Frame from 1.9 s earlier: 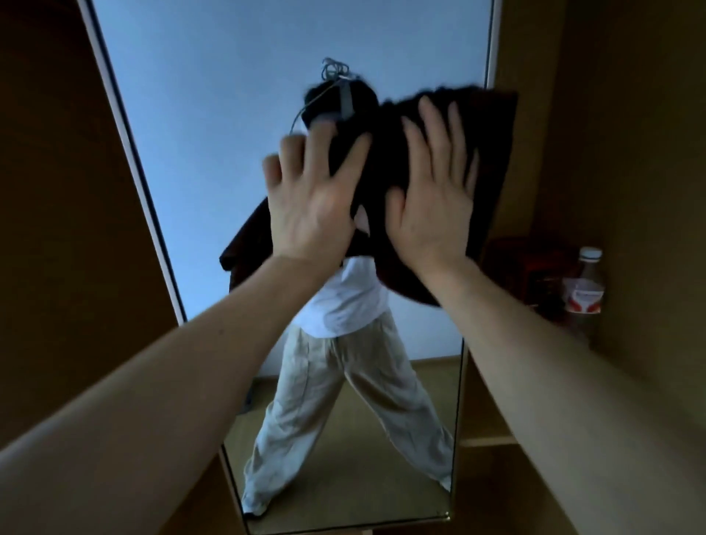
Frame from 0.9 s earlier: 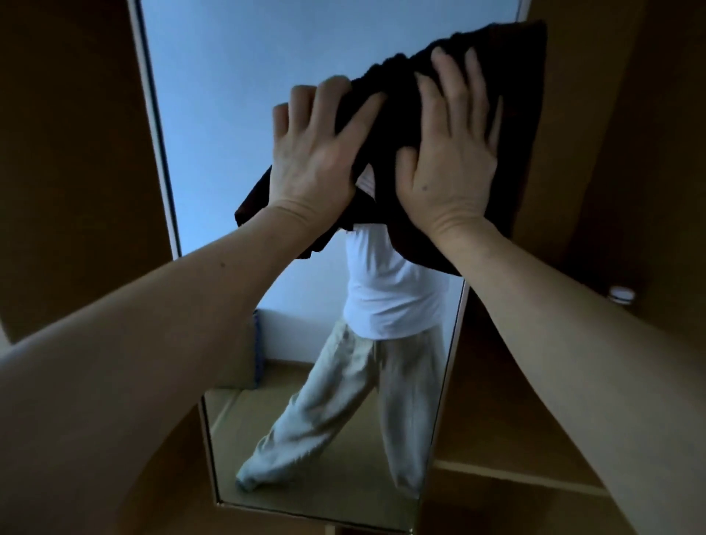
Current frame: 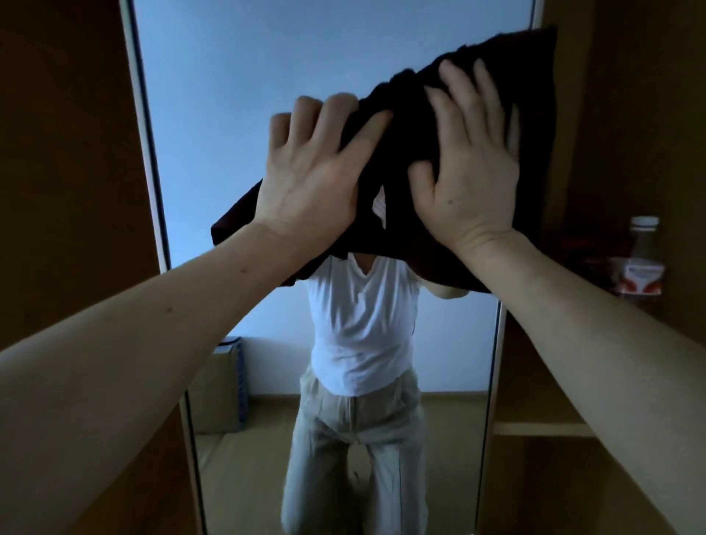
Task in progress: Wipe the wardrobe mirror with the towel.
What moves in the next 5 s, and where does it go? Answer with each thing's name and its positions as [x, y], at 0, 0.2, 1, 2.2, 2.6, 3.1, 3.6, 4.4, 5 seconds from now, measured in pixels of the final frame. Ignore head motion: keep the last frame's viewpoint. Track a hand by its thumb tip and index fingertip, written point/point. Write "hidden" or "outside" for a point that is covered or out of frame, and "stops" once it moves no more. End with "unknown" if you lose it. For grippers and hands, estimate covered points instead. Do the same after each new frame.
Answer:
dark brown towel: [397, 171] [385, 295] [363, 304] [382, 292] [389, 401] [390, 333] [386, 430] [392, 530] outside
left hand: [361, 156]/[372, 110] [362, 294]/[362, 239] [332, 309]/[340, 259] [353, 309]/[350, 254] [361, 396]/[374, 361] [360, 336]/[366, 286] [365, 431]/[374, 391] [373, 519]/[387, 494] [374, 532]/[398, 518]
right hand: [419, 159]/[430, 89] [404, 284]/[414, 222] [379, 290]/[392, 232] [398, 279]/[408, 211] [403, 399]/[406, 341] [406, 321]/[414, 257] [405, 430]/[408, 366] [411, 522]/[408, 462] outside/[423, 501]

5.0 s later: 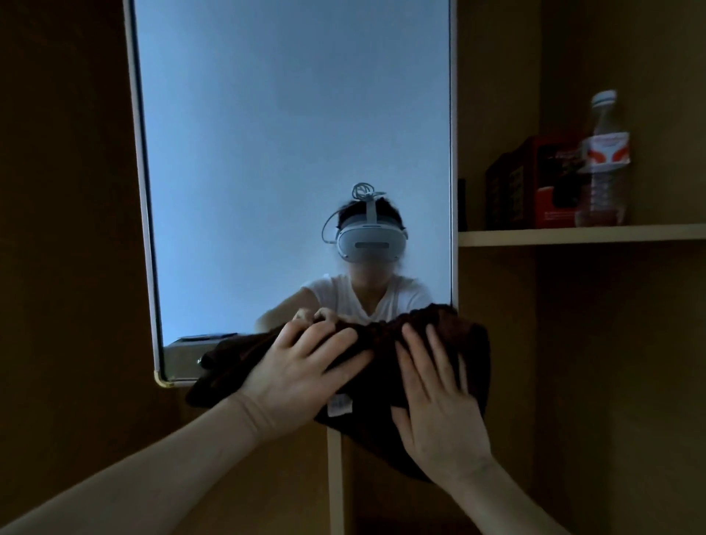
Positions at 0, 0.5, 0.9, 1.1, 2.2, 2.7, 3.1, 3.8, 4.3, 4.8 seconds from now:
dark brown towel: [370, 381] [364, 132] [362, 278] [355, 165] [331, 164] [338, 39] [336, 54] [325, 67] [329, 62] [343, 31]
left hand: [343, 365]/[368, 346] [330, 129]/[341, 91] [339, 267]/[354, 237] [325, 161]/[338, 123] [303, 158]/[314, 116] [315, 15]/outside [292, 40]/[277, 19] [285, 67]/[265, 6] [318, 72]/outside [333, 37]/outside
right hand: [387, 392]/[397, 340] [388, 110]/[393, 46] [383, 282]/[381, 226] [377, 163]/[379, 108] [351, 150]/[356, 96] [356, 8]/outside [369, 32]/outside [361, 36]/[372, 17] [344, 61]/[366, 7] [355, 17]/outside

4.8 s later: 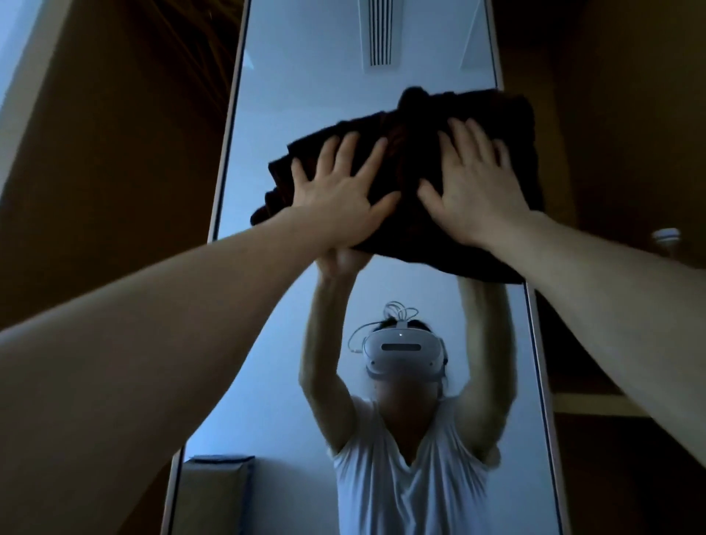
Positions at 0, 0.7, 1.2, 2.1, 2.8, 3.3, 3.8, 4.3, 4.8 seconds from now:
dark brown towel: [406, 185] [420, 517] [400, 394] [411, 484] [434, 437] outside outside outside outside
left hand: [397, 191]/[384, 135] outside/[397, 459] [384, 414]/[372, 340] [388, 522]/[383, 430] [419, 465]/[411, 380] outside outside outside outside
right hand: [420, 177]/[442, 131] outside/[444, 457] [419, 405]/[433, 337] [427, 501]/[438, 416] [454, 446]/[474, 374] outside outside outside outside

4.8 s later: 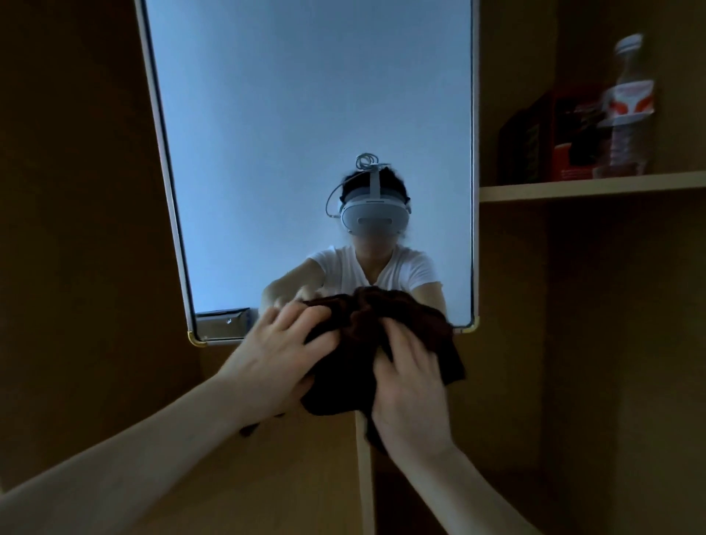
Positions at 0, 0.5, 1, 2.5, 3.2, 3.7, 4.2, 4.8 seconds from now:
dark brown towel: [355, 353] [438, 355] [418, 248] [426, 321] [424, 351] [370, 201] [391, 332] [236, 351]
left hand: [308, 384]/[337, 335] [398, 366]/[414, 335] [382, 259]/[397, 220] [383, 310]/[400, 289] [381, 348]/[403, 322] [336, 220]/[346, 175] [152, 260]/[143, 250] [157, 266]/[209, 290]
right hand: [368, 371]/[372, 337] [457, 376]/[454, 339] [459, 238]/[450, 201] [461, 323]/[449, 285] [469, 374]/[449, 338] [374, 203]/[405, 153] [374, 321]/[381, 263] [216, 346]/[210, 310]

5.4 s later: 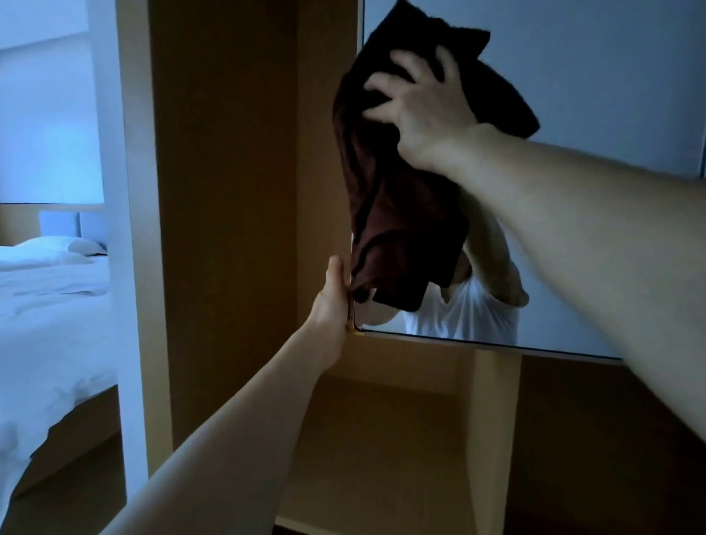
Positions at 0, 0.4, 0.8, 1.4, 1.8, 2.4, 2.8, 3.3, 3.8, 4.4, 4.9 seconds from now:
dark brown towel: [417, 154] [397, 332] [423, 139] [455, 247] [623, 186] [579, 253] [504, 297] [535, 138] [502, 251] [495, 209] [519, 117]
left hand: [340, 265]/[349, 267] [322, 255]/[361, 273] [342, 263]/[367, 295] [337, 267]/[366, 282] [417, 230]/[390, 198] [547, 337]/[533, 305] [448, 321]/[437, 309] [509, 151]/[482, 127] [476, 260]/[468, 224] [461, 228]/[458, 185] [500, 148]/[472, 113]
right hand: [401, 129]/[363, 109] [381, 323]/[372, 274] [398, 106]/[374, 80] [449, 228]/[442, 182] [604, 161]/[621, 103] [587, 244]/[602, 193] [511, 292]/[518, 253] [546, 133]/[556, 86] [515, 252]/[513, 206] [511, 221]/[510, 177] [533, 130]/[547, 79]

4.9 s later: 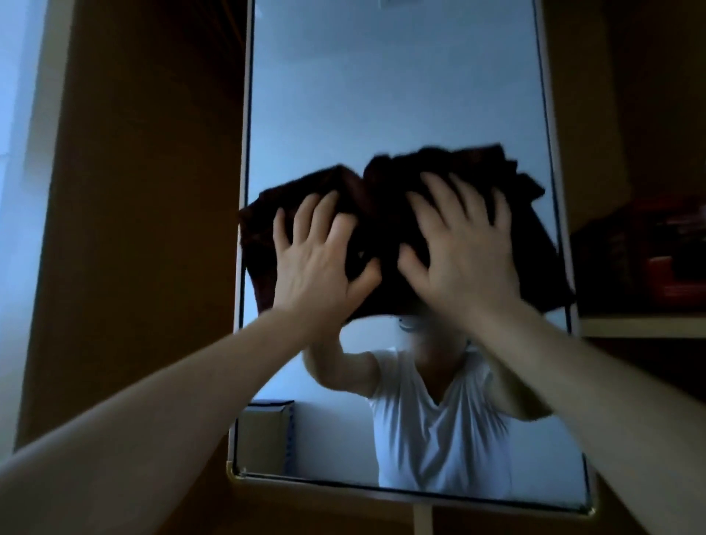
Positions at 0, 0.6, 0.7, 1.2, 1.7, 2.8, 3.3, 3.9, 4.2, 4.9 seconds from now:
dark brown towel: [392, 232] [433, 179] [434, 233] [442, 314] [446, 431] [430, 295] [432, 447] [404, 351] [396, 380] [377, 234]
left hand: [376, 262]/[350, 228] [425, 201]/[391, 169] [427, 257]/[394, 222] [422, 336]/[407, 283] [416, 460]/[412, 404] [402, 318]/[388, 279] [397, 482]/[394, 437] [377, 378]/[369, 328] [366, 410]/[369, 365] [271, 234]/[248, 213]
right hand: [403, 245]/[413, 197] [451, 189]/[459, 139] [456, 244]/[467, 191] [465, 331]/[464, 276] [463, 472]/[456, 399] [463, 313]/[460, 264] [459, 498]/[438, 425] [427, 372]/[423, 311] [424, 410]/[406, 349] [392, 173]/[375, 127]

